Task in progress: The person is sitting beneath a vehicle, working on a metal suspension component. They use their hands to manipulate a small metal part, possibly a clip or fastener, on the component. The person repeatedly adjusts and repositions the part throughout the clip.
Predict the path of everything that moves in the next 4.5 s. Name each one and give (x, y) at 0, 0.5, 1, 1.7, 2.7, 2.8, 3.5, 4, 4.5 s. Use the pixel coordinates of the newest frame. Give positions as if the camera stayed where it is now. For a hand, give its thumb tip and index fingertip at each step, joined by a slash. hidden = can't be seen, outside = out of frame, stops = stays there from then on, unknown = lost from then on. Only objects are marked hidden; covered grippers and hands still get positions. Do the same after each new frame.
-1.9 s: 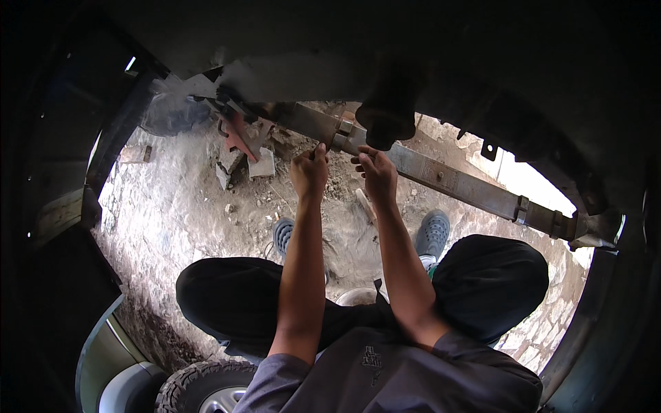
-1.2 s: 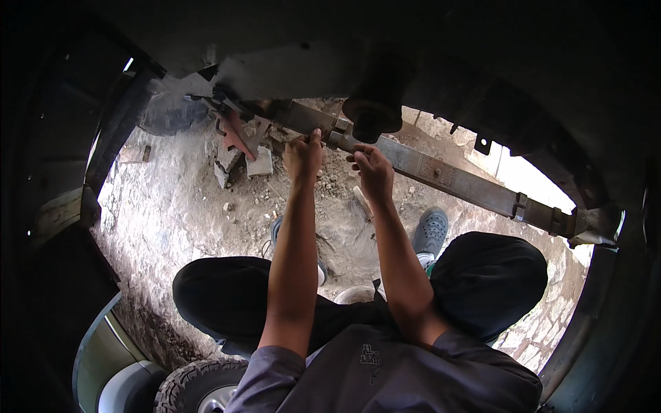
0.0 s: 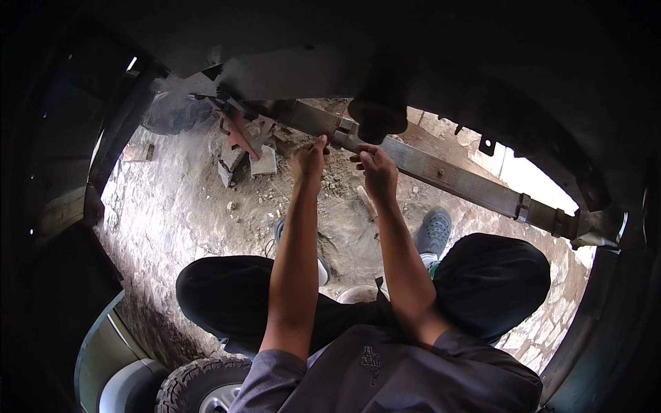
small dark piece of sandpaper: (318, 142) (329, 145) (332, 141) (329, 146) (330, 140) (329, 146) (331, 141) (334, 146) (333, 150)
left hand: (323, 137)/(325, 153) (328, 134)/(328, 149) (327, 130)/(332, 143) (324, 133)/(329, 146) (324, 127)/(329, 145) (324, 133)/(328, 151) (326, 131)/(331, 147) (327, 134)/(334, 149) (327, 156)/(341, 157)
right hand: (363, 153)/(358, 148) (364, 152)/(359, 148) (362, 152)/(359, 147) (361, 153)/(358, 147) (364, 155)/(361, 149) (362, 154)/(359, 149) (361, 154)/(360, 148) (361, 153)/(360, 147) (339, 152)/(336, 151)

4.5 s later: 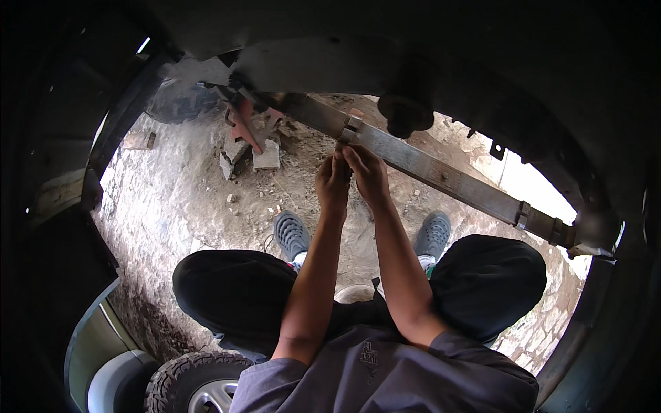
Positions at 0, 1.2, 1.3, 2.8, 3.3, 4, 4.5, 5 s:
small dark piece of sandpaper: (341, 148) (329, 130) (329, 130) (337, 133) (333, 132) (325, 123) (322, 122) (318, 122)
left hand: (334, 153)/(348, 155) (304, 112)/(300, 123) (304, 113)/(299, 124) (304, 110)/(300, 119) stops
right hand: (347, 150)/(343, 149) (333, 132)/(332, 126) (332, 131)/(331, 126) (336, 133)/(335, 127) (335, 133)/(332, 126) (325, 126)/(324, 120) (323, 124)/(321, 118) (320, 122)/(318, 117)

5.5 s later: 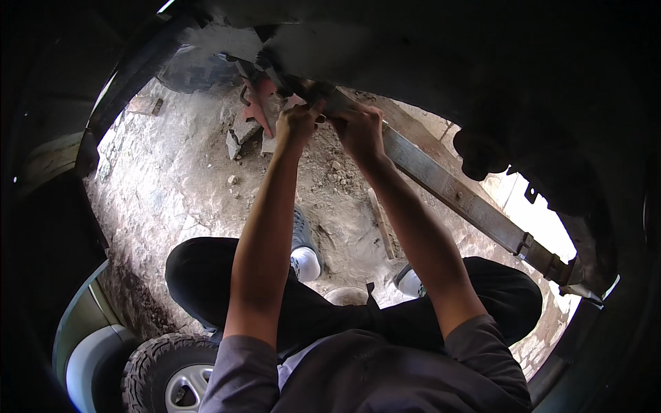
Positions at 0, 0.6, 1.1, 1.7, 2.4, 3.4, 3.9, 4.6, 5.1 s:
small dark piece of sandpaper: (330, 117) (346, 123) (343, 120) (346, 121) (344, 119) (357, 131) stops
right hand: (330, 119)/(330, 113) (345, 121)/(348, 117) (342, 118)/(343, 112) (345, 120)/(346, 114) (342, 115)/(344, 112) (354, 129)/(355, 124) (359, 132)/(361, 129) (356, 131)/(358, 126) (358, 135)/(359, 133)

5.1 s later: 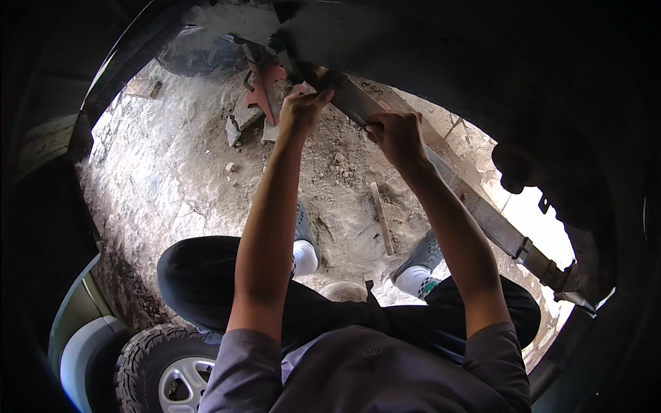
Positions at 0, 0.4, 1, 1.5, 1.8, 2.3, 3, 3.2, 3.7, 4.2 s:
small dark piece of sandpaper: (369, 127) (358, 117) (365, 122) (359, 116) (359, 118) (350, 108) (343, 106) (350, 108) (343, 104) (344, 105)
right hand: (367, 126)/(367, 124) (361, 119)/(363, 112) (364, 122)/(366, 115) (359, 118)/(360, 109) (358, 118)/(360, 108) (352, 108)/(352, 101) (342, 104)/(345, 97) stops

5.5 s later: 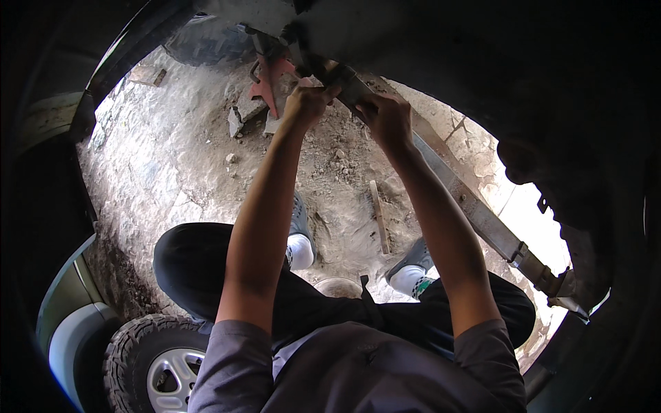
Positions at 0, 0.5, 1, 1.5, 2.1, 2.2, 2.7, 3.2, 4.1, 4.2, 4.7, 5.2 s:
small dark piece of sandpaper: (360, 107) (355, 100) (353, 96) (378, 119) (376, 120) (366, 112) (371, 116) (377, 122) (375, 125) (381, 116) (373, 126) (375, 114)
right hand: (358, 105)/(361, 98) (354, 100)/(358, 92) (351, 97)/(353, 87) (376, 120)/(375, 113) (373, 120)/(373, 113) (366, 113)/(367, 105) (372, 116)/(372, 108) (377, 122)/(376, 115) (375, 123)/(376, 118) (379, 117)/(381, 113) (373, 127)/(372, 119) (375, 113)/(376, 108)

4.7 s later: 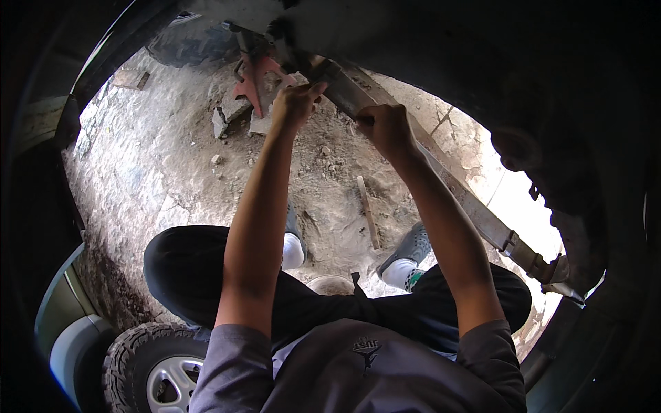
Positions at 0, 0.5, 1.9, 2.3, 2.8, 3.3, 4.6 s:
small dark piece of sandpaper: (360, 121) (362, 109) (363, 113) (364, 113) (360, 105) (349, 95) (351, 96)
right hand: (360, 122)/(360, 114) (362, 108)/(363, 103) (359, 111)/(360, 104) (360, 110)/(361, 103) (357, 104)/(358, 97) (348, 95)/(351, 87) (348, 97)/(350, 89)

